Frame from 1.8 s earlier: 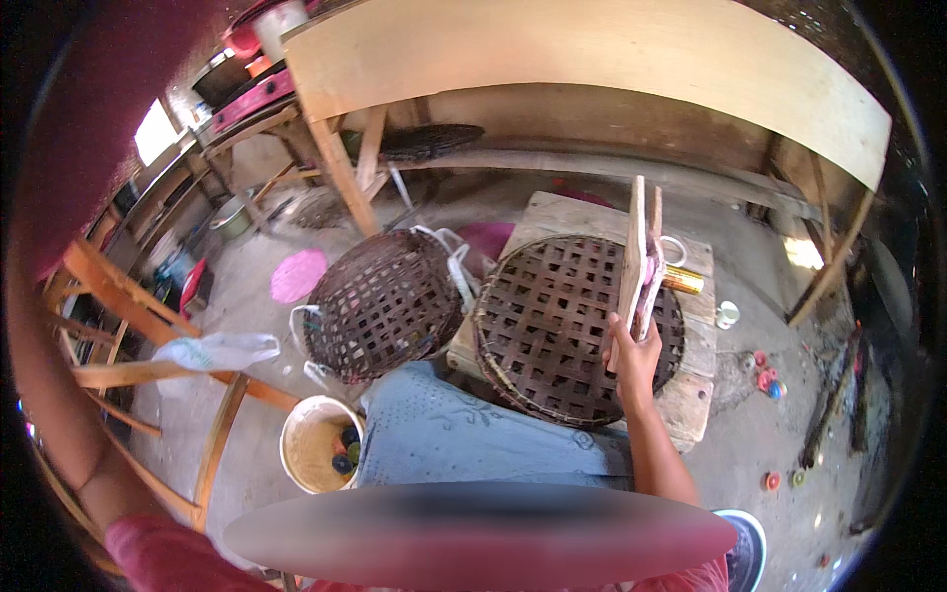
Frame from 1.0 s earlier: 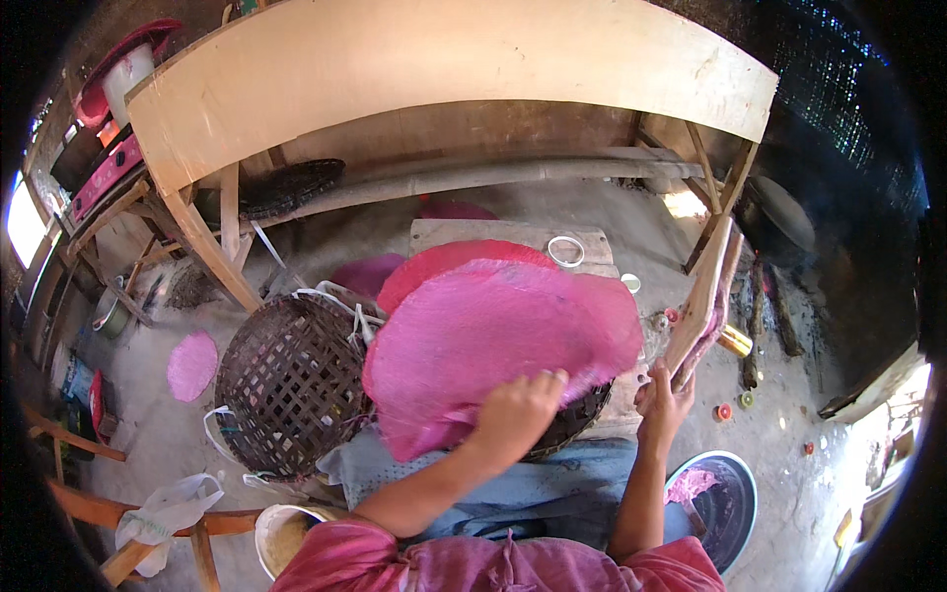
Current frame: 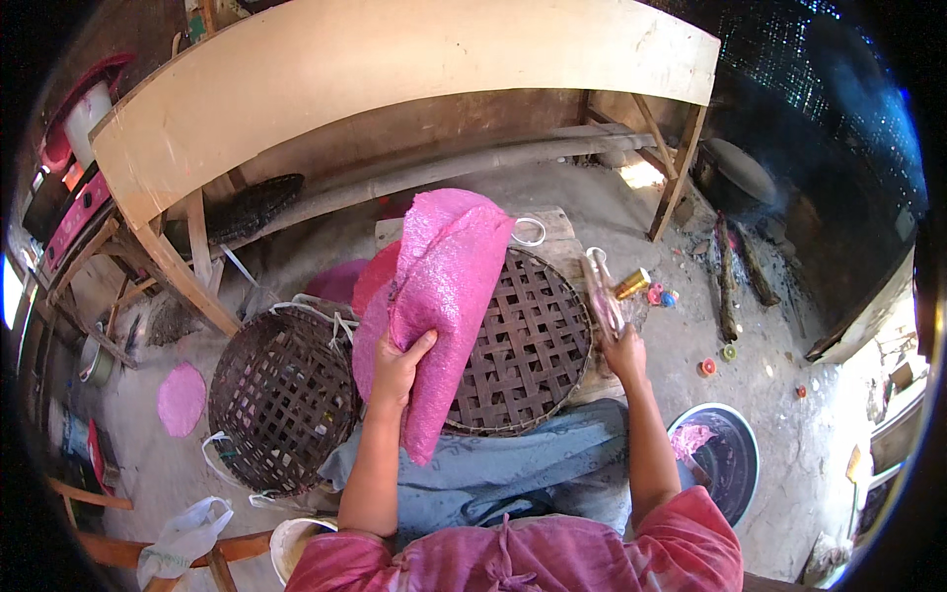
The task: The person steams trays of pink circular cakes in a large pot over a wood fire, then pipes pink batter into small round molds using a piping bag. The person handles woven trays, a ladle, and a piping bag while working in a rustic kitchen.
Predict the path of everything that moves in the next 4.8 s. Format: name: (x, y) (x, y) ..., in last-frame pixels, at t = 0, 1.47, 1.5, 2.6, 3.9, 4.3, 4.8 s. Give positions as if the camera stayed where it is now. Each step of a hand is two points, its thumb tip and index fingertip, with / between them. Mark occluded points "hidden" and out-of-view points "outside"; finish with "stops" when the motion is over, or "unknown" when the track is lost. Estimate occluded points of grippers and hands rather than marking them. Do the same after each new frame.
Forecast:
wooden press handle with brass barrel: (617, 293) (592, 291) stops
stack of round pink mats: (441, 303) (457, 282) (459, 272) (472, 335) (464, 334) (464, 301) (465, 320)
flat round woven bamboo tray: (503, 340) (751, 314) (753, 311) (642, 360) (577, 362) stops
left hand: (435, 334)/(424, 309) (403, 208)/(397, 191) (406, 196)/(401, 180) (401, 326)/(368, 298) (373, 321)/(368, 324) (353, 306)/(361, 310) (368, 313)/(366, 316)
right hand: (605, 337)/(623, 333) (802, 377)/(798, 371) (796, 375)/(793, 369) (680, 358)/(688, 356) (491, 261)/(494, 250) (532, 235)/(537, 230) (512, 251)/(522, 257)

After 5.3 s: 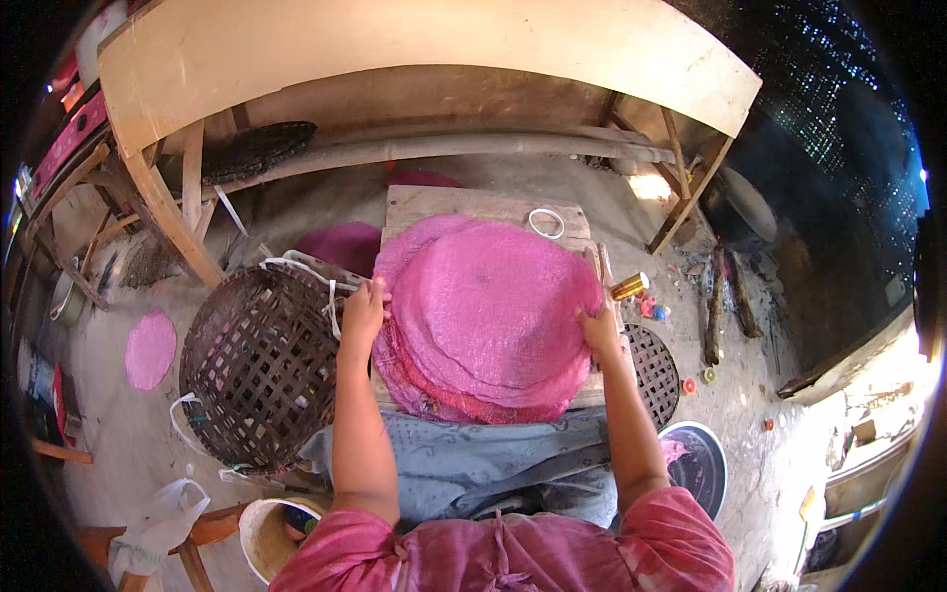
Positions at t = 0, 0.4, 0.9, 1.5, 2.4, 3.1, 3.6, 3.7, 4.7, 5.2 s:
wooden press handle with brass barrel: (618, 292) (618, 292) (618, 292) (618, 292) (618, 292) (618, 292) (618, 292) (618, 292) (652, 304) (583, 319)
wooden plunger with white piston: (596, 274) (596, 274) (596, 274) (596, 274) (596, 274) (596, 274) (596, 274) (596, 274) (632, 297) (556, 328)
stack of round pink mats: (487, 317) (486, 316) (493, 289) (490, 335) (478, 312) (489, 321) stops
white plastic ring mold: (546, 223) (546, 223) (546, 223) (546, 223) (546, 223) (546, 222) (491, 244) (447, 341) (446, 354) (435, 321)
left hand: (380, 280)/(375, 287) (388, 289)/(382, 293) (366, 277)/(364, 278) (372, 287)/(368, 287) (370, 286)/(364, 288) (421, 313)/(411, 283) (422, 316)/(424, 307) (388, 296)/(390, 288) (418, 297)/(413, 297) (431, 308)/(424, 303)
right hand: (578, 305)/(583, 298) (572, 309)/(592, 296) (581, 206)/(573, 196) (581, 359)/(583, 348) (557, 310)/(579, 290) (554, 259)/(555, 239) (508, 283)/(497, 276) (480, 357)/(464, 350) (645, 324)/(633, 332) (581, 386)/(587, 365)

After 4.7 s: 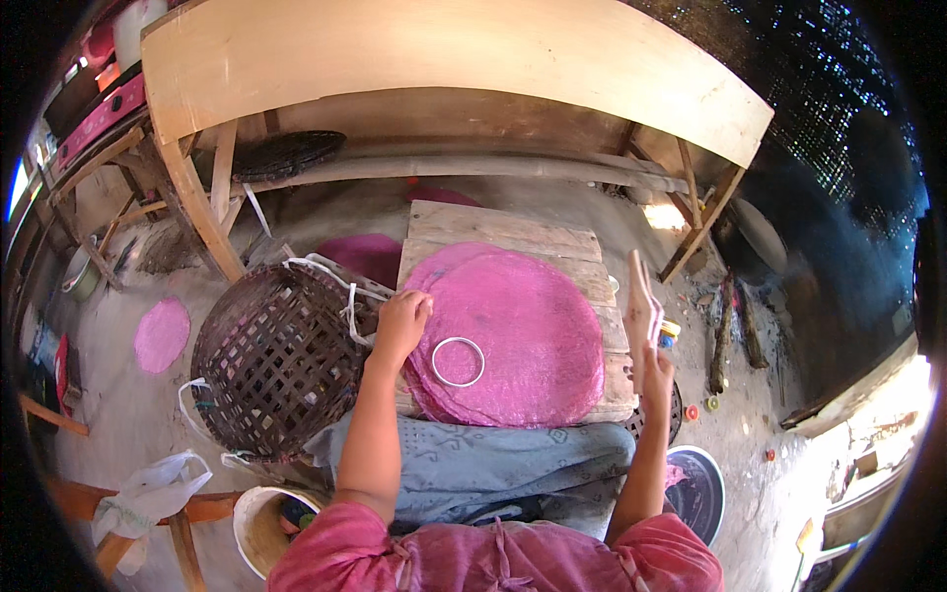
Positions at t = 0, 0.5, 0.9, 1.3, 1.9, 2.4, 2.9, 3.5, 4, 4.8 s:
wooden press handle with brass barrel: (657, 326) (590, 335) (568, 333) stops
wooden plunger with white piston: (638, 318) (563, 343) (547, 336) stops
white plastic ring mold: (457, 361) (450, 328) (493, 399) (500, 402) (498, 388) (508, 386) (501, 390) (461, 388) (531, 428) (537, 426)
left hand: (435, 305)/(430, 306) (447, 315)/(440, 310) (473, 386)/(466, 382) (458, 391)/(482, 399) (469, 394)/(489, 410) (498, 412)/(509, 418) (473, 394)/(490, 400) (422, 371)/(428, 381) (503, 425)/(502, 440) (504, 442)/(507, 459)
right hand: (649, 344)/(638, 353) (584, 398)/(591, 380) (516, 388)/(517, 371) (512, 386)/(505, 393) (513, 378)/(507, 364) (510, 383)/(503, 384) (510, 380)/(508, 369) (529, 412)/(524, 397) (529, 427)/(524, 398) (517, 422)/(511, 406)

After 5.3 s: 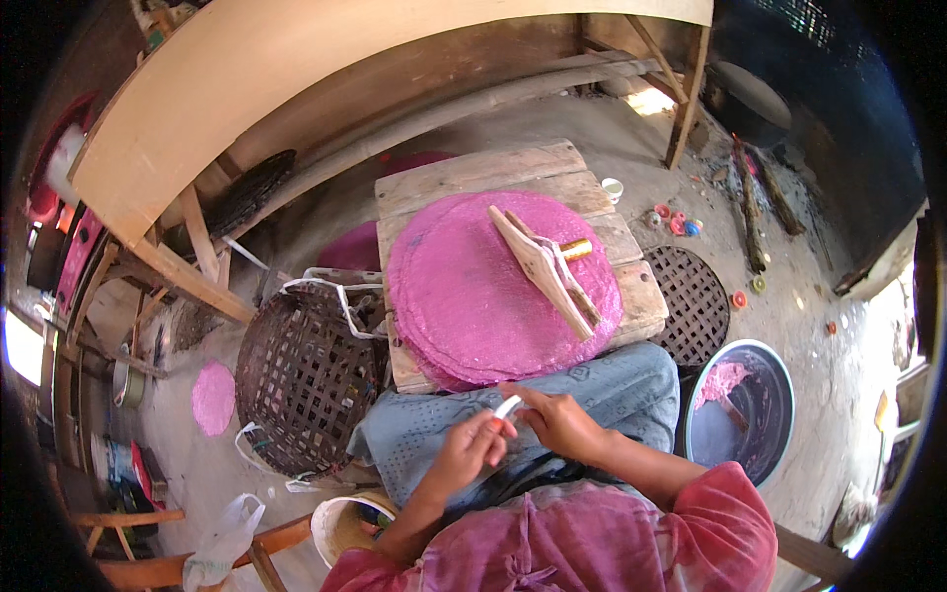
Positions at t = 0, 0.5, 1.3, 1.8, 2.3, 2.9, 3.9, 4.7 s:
wooden press handle with brass barrel: (561, 259) (561, 259) (561, 259) (561, 259) (561, 259) (558, 258) (453, 322) (485, 332)
wooden plunger with white piston: (539, 271) (539, 271) (539, 271) (539, 271) (539, 271) (533, 265) (458, 293) (489, 304)
white plastic ring mold: (507, 408) (444, 327) (444, 327) (444, 327) (444, 327) (444, 337) (475, 337) (475, 337)
left hand: (494, 417)/(505, 431) (447, 357)/(440, 344) (406, 363)/(386, 347) (410, 343)/(410, 338) (404, 366)/(398, 361) (462, 358)/(439, 298) (340, 263)/(366, 269) (379, 275)/(403, 281)
right hand: (528, 416)/(513, 400) (516, 463)/(514, 455) (498, 361)/(497, 322) (518, 395)/(509, 370) (521, 414)/(514, 399) (560, 311)/(580, 267) (494, 268)/(524, 325) (521, 289)/(558, 332)

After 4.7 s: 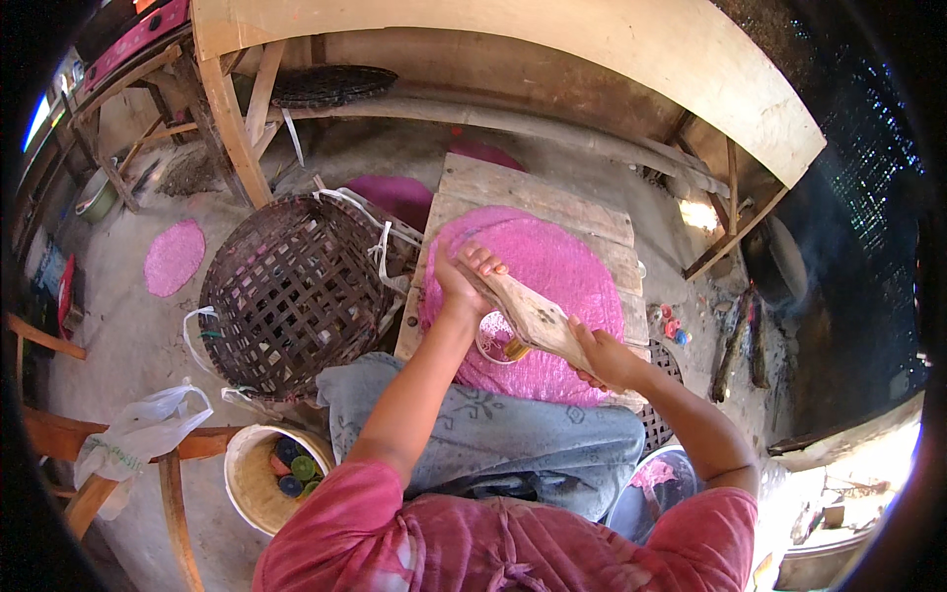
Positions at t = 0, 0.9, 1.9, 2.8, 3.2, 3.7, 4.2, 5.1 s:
wooden press handle with brass barrel: (522, 339) (509, 319) (579, 463) (572, 249) (523, 160) (582, 212) (639, 246) (545, 205)
wooden plunger with white piston: (537, 317) (517, 296) (571, 443) (659, 292) (560, 245) (580, 275) (673, 275) (414, 244)
batter-coated spatula knife: (655, 497) (655, 497) (655, 497) (655, 497) (655, 497) (632, 486) (725, 430) (620, 261)
left hand: (441, 236)/(465, 255) (405, 218)/(415, 246) (550, 462)/(564, 463) (569, 240)/(572, 221) (552, 150)/(549, 150) (596, 210)/(592, 193) (632, 258)/(642, 237) (556, 214)/(547, 198)
right hand: (573, 318)/(579, 369) (530, 336)/(504, 351) (569, 374)/(555, 392) (721, 339)/(719, 324) (684, 458)/(682, 462) (622, 492)/(620, 495) (714, 478)/(704, 471) (624, 341)/(626, 306)

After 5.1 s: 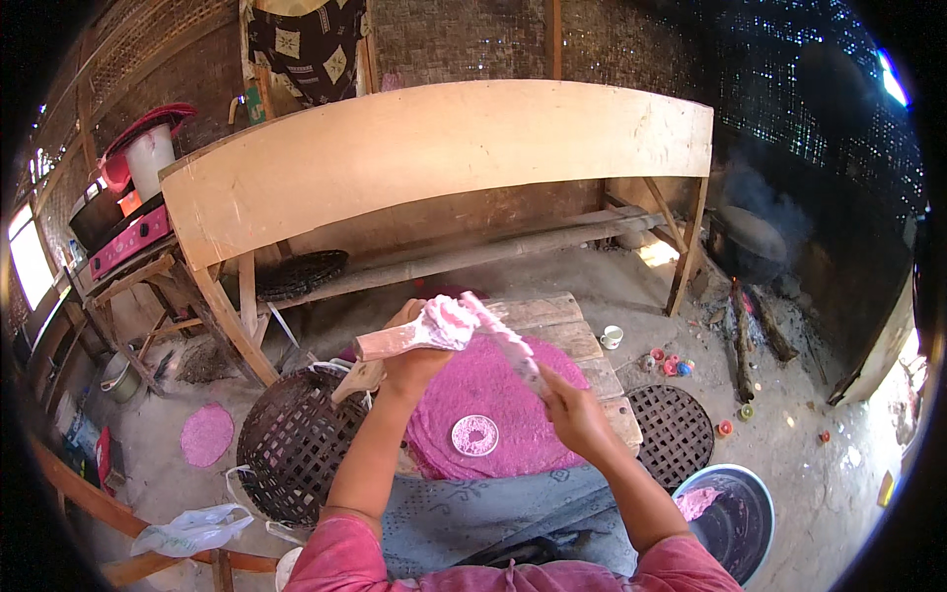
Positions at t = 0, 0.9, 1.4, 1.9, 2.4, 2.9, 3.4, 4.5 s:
wooden press handle with brass barrel: (438, 326) (464, 353) (433, 344) (334, 293) (325, 314) (317, 344) (270, 356) (456, 443)
wooden plunger with white piston: (360, 379) (369, 355) (346, 371) (366, 376) (416, 414) (417, 322) (385, 368) (582, 404)
batter-coated spatula knife: (505, 340) (501, 367) (488, 345) (494, 337) (486, 390) (466, 383) (726, 442) hidden
left hand: (456, 328)/(443, 320) (477, 356)/(466, 350) (459, 353)/(443, 339) (355, 294)/(357, 289) (325, 302)/(333, 309) (307, 326)/(318, 330) (269, 337)/(279, 341) (464, 428)/(455, 421)
right hand: (549, 398)/(543, 371) (543, 385)/(529, 365) (553, 371)/(545, 351) (592, 360)/(562, 336) (562, 387)/(530, 375) (507, 429)/(501, 409) (738, 481)/(737, 480) (594, 399)/(563, 383)

